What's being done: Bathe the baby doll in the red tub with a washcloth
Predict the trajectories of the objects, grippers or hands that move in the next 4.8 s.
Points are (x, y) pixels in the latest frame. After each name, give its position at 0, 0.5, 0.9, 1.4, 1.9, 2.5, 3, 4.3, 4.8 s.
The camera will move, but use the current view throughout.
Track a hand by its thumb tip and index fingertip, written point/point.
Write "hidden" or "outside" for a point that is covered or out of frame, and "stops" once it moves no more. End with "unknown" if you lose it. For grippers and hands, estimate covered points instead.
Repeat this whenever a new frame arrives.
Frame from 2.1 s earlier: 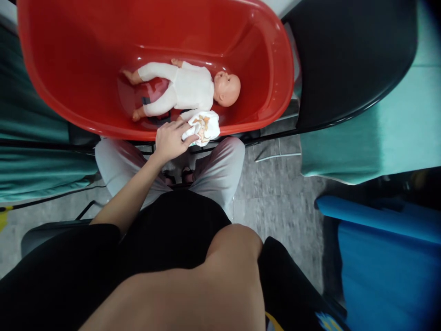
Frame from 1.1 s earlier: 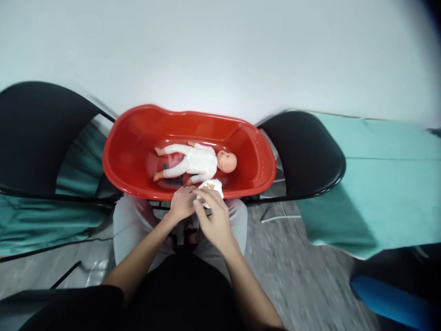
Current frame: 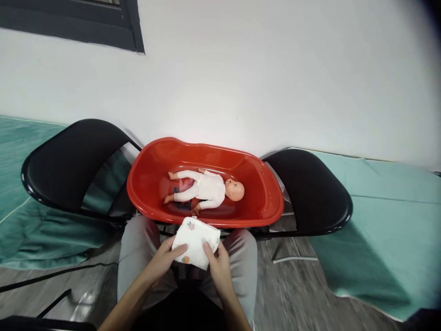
white patterned washcloth: (196, 243) (195, 246) (185, 276) (177, 277) (190, 261) (187, 256) (191, 254) (185, 302) (185, 304)
left hand: (190, 243)/(193, 234) (186, 243)/(192, 231) (189, 244)/(195, 248) (187, 257)/(188, 245) (189, 248)/(192, 235) (190, 246)/(191, 232) (188, 240)/(190, 234) (193, 265)/(192, 276) (192, 267)/(191, 277)
right hand: (207, 241)/(205, 236) (207, 246)/(205, 242) (180, 302)/(170, 295) (180, 297)/(175, 292) (203, 251)/(203, 249) (202, 245)/(204, 241) (203, 245)/(204, 244) (204, 251)/(211, 251) (206, 251)/(213, 253)

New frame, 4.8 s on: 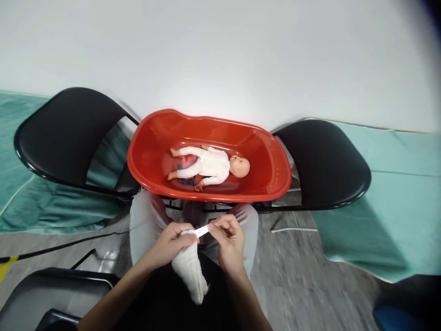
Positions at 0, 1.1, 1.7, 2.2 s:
white patterned washcloth: (190, 268) (190, 273) (192, 259) (194, 233)
left hand: (196, 237)/(196, 246) (194, 240)/(197, 248) (191, 230)/(196, 232) (188, 206)/(189, 217)
right hand: (210, 223)/(217, 226) (209, 225)/(217, 228) (212, 221)/(210, 215) (195, 230)/(190, 223)

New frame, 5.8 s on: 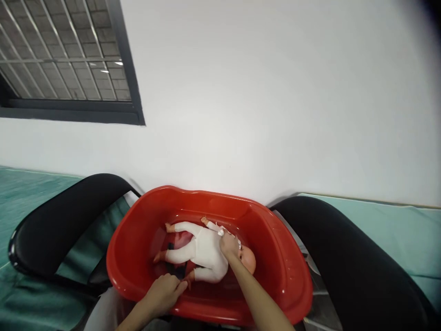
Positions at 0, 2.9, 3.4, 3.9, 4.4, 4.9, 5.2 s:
white patterned washcloth: hidden hidden hidden hidden (201, 279) (210, 291) (210, 297)
left hand: (187, 279)/(185, 291) (176, 276)/(178, 280) (176, 278)/(181, 281) (177, 277)/(182, 281) (177, 276)/(179, 282) (187, 276)/(194, 265) (198, 265)/(207, 248)

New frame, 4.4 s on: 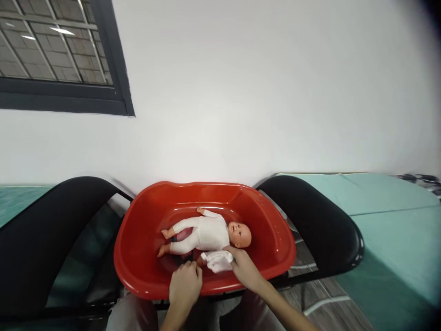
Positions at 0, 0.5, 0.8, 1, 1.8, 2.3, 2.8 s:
white patterned washcloth: (218, 261) (227, 269) (229, 273) (229, 272) (229, 273) (228, 273) (254, 243)
baby doll with white body: (208, 233) (208, 233) (208, 233) (208, 233) (212, 240) (209, 244) (205, 243)
left hand: (195, 266)/(196, 271) (201, 263)/(204, 252) (206, 252)/(211, 235) (203, 252)/(211, 234) (209, 245)/(213, 233) (209, 248)/(211, 242) (207, 245)/(208, 241)
right hand: (231, 260)/(217, 252) (236, 270)/(232, 266) (236, 272)/(232, 270) (236, 273)/(232, 271) (236, 274)/(233, 273) (236, 274)/(233, 270) (265, 239)/(261, 236)

